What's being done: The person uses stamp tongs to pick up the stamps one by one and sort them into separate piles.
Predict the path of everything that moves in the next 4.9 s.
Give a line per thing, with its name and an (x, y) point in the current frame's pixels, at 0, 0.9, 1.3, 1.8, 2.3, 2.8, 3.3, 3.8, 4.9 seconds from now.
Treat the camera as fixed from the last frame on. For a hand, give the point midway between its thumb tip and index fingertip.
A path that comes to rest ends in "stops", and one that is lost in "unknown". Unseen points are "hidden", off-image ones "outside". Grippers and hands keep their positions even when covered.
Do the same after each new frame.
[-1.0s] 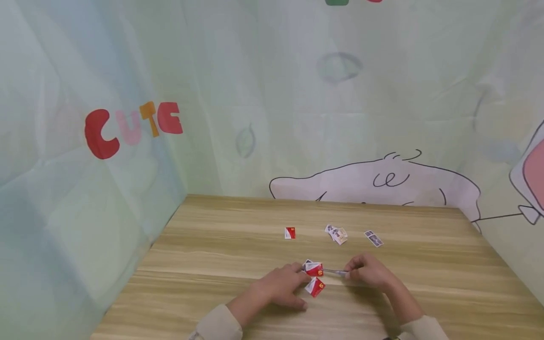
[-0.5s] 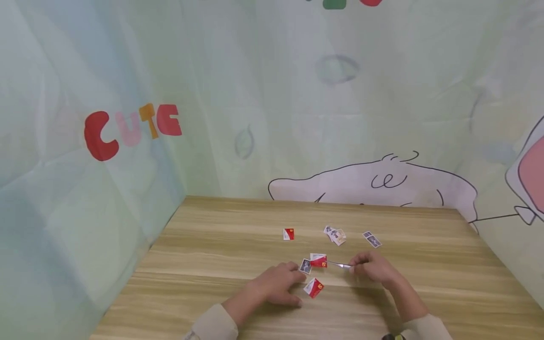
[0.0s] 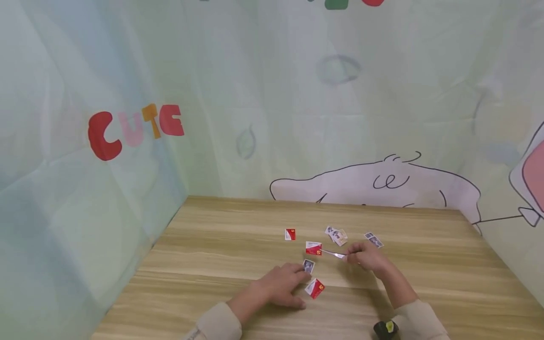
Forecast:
metal stamp tongs: (337, 255) (319, 245) (313, 244) (311, 238) (312, 239) (315, 247) (325, 254) (327, 261) (331, 271)
red and white stamp: (314, 248) (298, 238) (295, 244) (293, 238) stops
right hand: (333, 256) (315, 247) (308, 244) (305, 240) (307, 241) (312, 251) (322, 258) (325, 263) (328, 271)

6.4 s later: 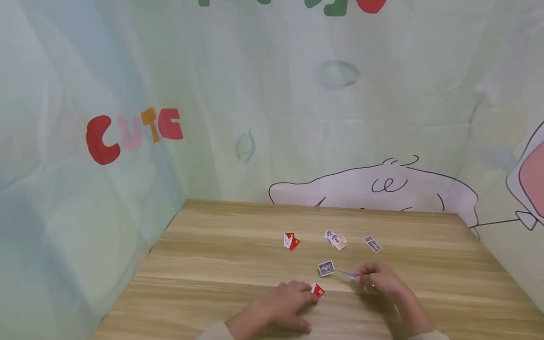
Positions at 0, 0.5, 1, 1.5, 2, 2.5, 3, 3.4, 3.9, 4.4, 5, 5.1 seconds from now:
metal stamp tongs: (348, 275) (361, 271) (370, 268) (378, 269) (383, 265) (393, 262) (393, 257) (393, 260) (395, 261) (394, 265) (381, 270) (378, 270)
dark purple stamp: (326, 268) (337, 262) (348, 260) (355, 258) (362, 253) (372, 250) stops
right hand: (344, 277) (355, 273) (365, 271) (372, 271) (379, 269) (388, 268) (388, 263) (388, 264) (390, 266) (388, 268) (377, 272) (374, 273)

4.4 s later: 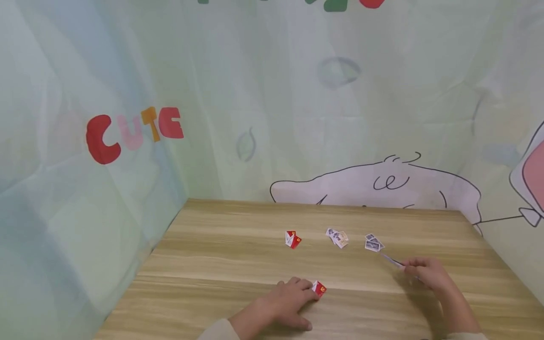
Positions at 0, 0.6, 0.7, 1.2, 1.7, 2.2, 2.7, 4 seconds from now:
metal stamp tongs: (396, 263) (383, 268) (380, 268) (367, 271) (353, 274) (345, 279) (341, 282) (341, 287)
right hand: (390, 266) (378, 270) (376, 271) (363, 273) (352, 275) (343, 277) (339, 280) (338, 284)

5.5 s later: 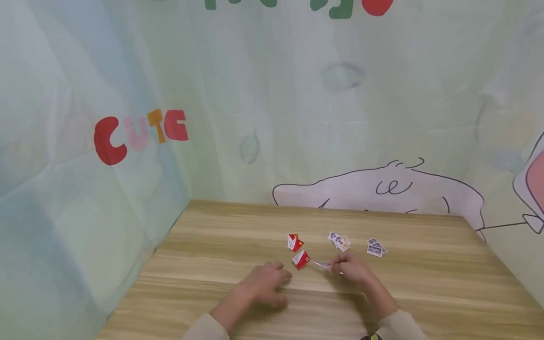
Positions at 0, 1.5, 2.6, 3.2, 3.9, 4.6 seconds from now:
metal stamp tongs: (322, 264) (312, 250) (320, 261) (334, 270) (347, 277) (372, 280)
red and white stamp: (301, 260) (291, 246) stops
left hand: (279, 286) (266, 262) (276, 270) (284, 280) (299, 285) (318, 286)
right hand: (319, 266) (302, 250) (317, 266) (330, 275) (343, 284) (367, 286)

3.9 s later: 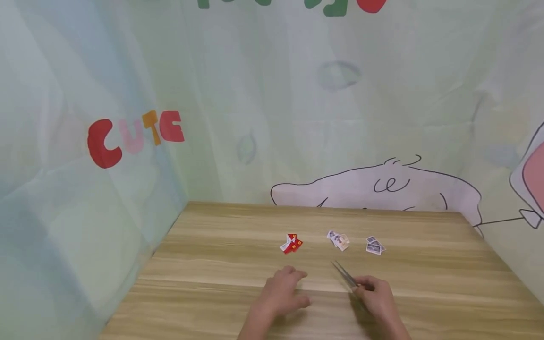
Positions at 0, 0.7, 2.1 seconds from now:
metal stamp tongs: (347, 276) (371, 278) (398, 284)
left hand: (299, 285) (318, 286) (346, 299)
right hand: (343, 284) (366, 285) (392, 292)

